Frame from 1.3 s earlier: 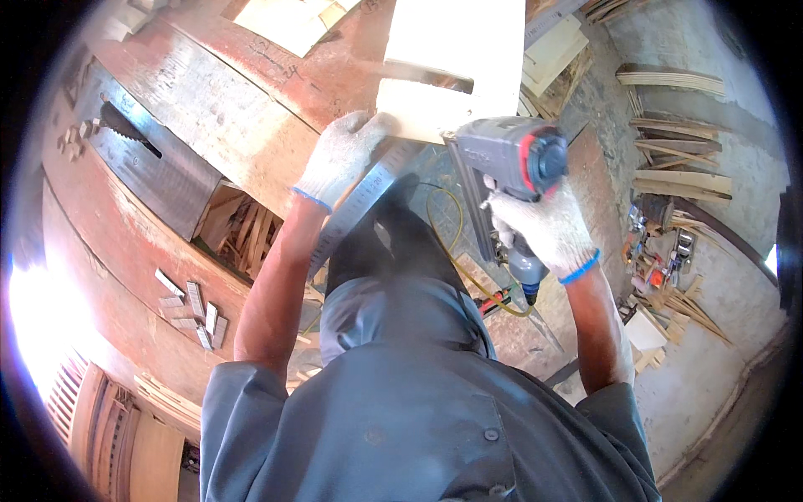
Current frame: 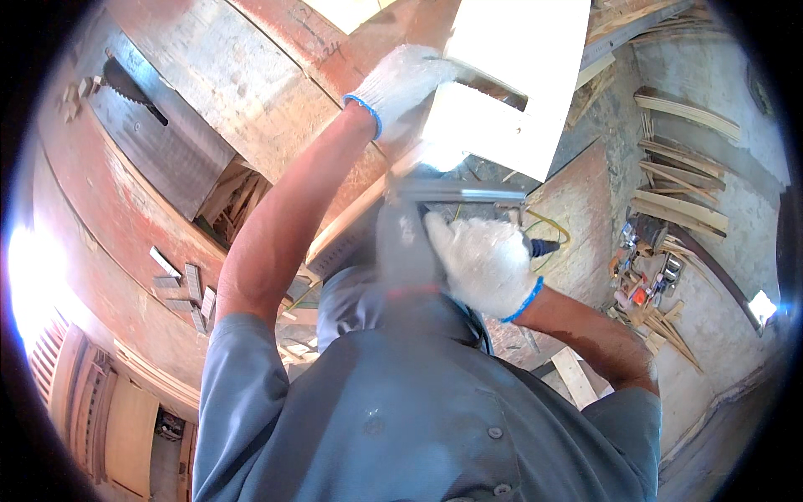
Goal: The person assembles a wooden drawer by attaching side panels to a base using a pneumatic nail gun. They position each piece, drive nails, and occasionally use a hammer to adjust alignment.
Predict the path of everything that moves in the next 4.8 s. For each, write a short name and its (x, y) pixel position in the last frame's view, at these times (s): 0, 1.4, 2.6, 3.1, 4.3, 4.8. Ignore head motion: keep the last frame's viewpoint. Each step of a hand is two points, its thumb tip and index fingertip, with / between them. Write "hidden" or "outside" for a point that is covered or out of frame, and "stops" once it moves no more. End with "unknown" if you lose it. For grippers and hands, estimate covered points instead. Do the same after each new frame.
grey pneumatic nail gun: (433, 238) (450, 235) (552, 186) (536, 195) (600, 196) (656, 89)
slotted plywood panel with wooden frame: (514, 63) (535, 58) (533, 36) (536, 35) outside outside
left hand: (459, 78)/(444, 70) (494, 60)/(486, 59) (486, 68)/(482, 71) (482, 65)/(480, 74) outside outside
right hand: (441, 270)/(446, 215) (457, 271)/(463, 207) (533, 212)/(536, 201) (505, 216)/(509, 204) (592, 198)/(591, 206) (650, 99)/(655, 88)

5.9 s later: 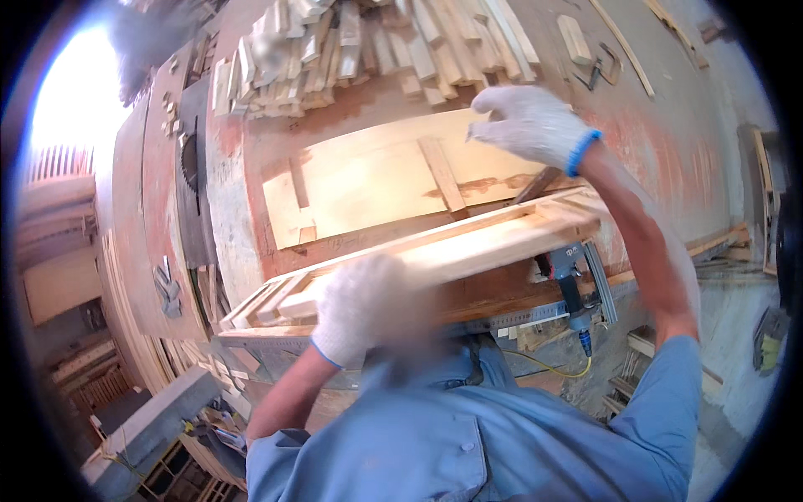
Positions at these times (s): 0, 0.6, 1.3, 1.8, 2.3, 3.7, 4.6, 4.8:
slotted plywood panel with wooden frame: (420, 261) (418, 265) (443, 264) (450, 284) (449, 197) (450, 186) (388, 170) (388, 170)
wooden-handled claw hammer: (537, 186) (537, 186) (547, 173) (561, 173) (600, 137) (654, 195) stops
left hand: (395, 291)/(397, 274) (415, 306)/(410, 287) (401, 314)/(402, 286) (386, 320)/(388, 290) (363, 191)/(345, 186) (298, 197)/(270, 190) (173, 250)/(192, 237) (217, 235)/(223, 231)
right hand: (477, 127)/(489, 104) (475, 37)/(493, 52) (550, 159)/(557, 162) (581, 140)/(587, 147) (592, 126)/(586, 130) (613, 148)/(612, 147) (604, 143)/(581, 144) (575, 174)/(566, 171)

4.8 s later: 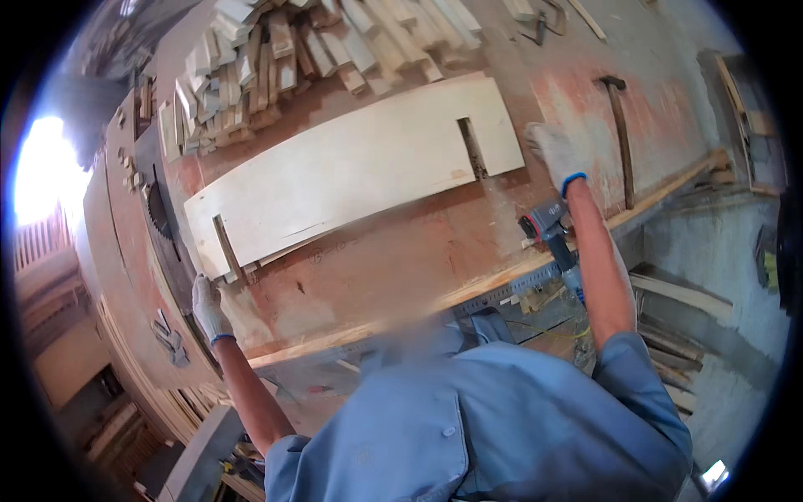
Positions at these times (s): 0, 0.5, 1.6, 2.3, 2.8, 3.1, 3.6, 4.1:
slotted plywood panel with wooden frame: (351, 169) (351, 159) (351, 167) (355, 172) (363, 178) (359, 186) (347, 174) (339, 174)
right hand: (535, 130)/(525, 129) (510, 130)/(504, 122) (509, 147)/(506, 136) (503, 140)/(504, 135) (506, 141)/(508, 134) (508, 145)/(510, 136) (522, 129)/(523, 123) (513, 130)/(514, 124)

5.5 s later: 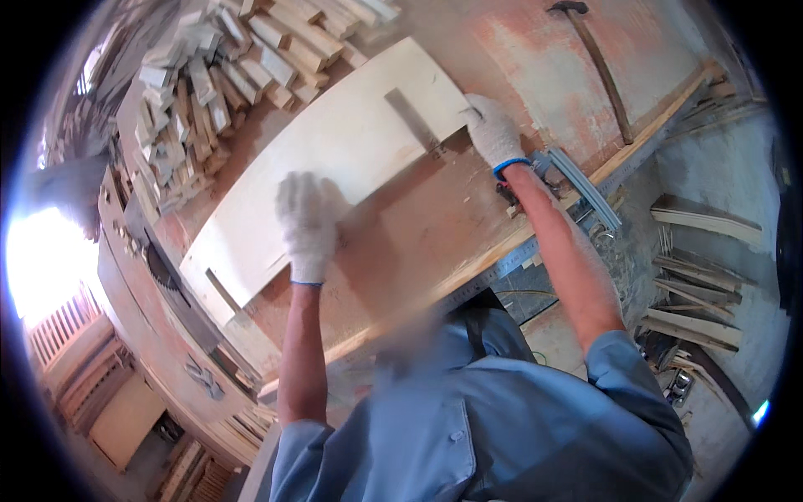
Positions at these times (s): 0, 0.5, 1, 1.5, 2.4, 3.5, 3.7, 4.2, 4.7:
slotted plywood panel with wooden frame: (324, 163) (321, 169) (304, 191) (298, 186) (303, 188) (308, 200) (312, 199) (322, 190) (322, 181)
left hand: (326, 201)/(304, 177) (220, 314)/(209, 312) (229, 321)/(213, 317) (238, 313)/(217, 308) (252, 325)/(230, 319) (246, 333)/(230, 327) (243, 335)/(227, 328) stops
right hand: (466, 109)/(463, 102) (472, 107)/(469, 101) (471, 103)/(466, 98) (510, 73)/(515, 64) (530, 64)/(534, 57) (482, 99)/(485, 93) (479, 102)/(480, 97) (474, 106)/(472, 104) (474, 105)/(475, 97)

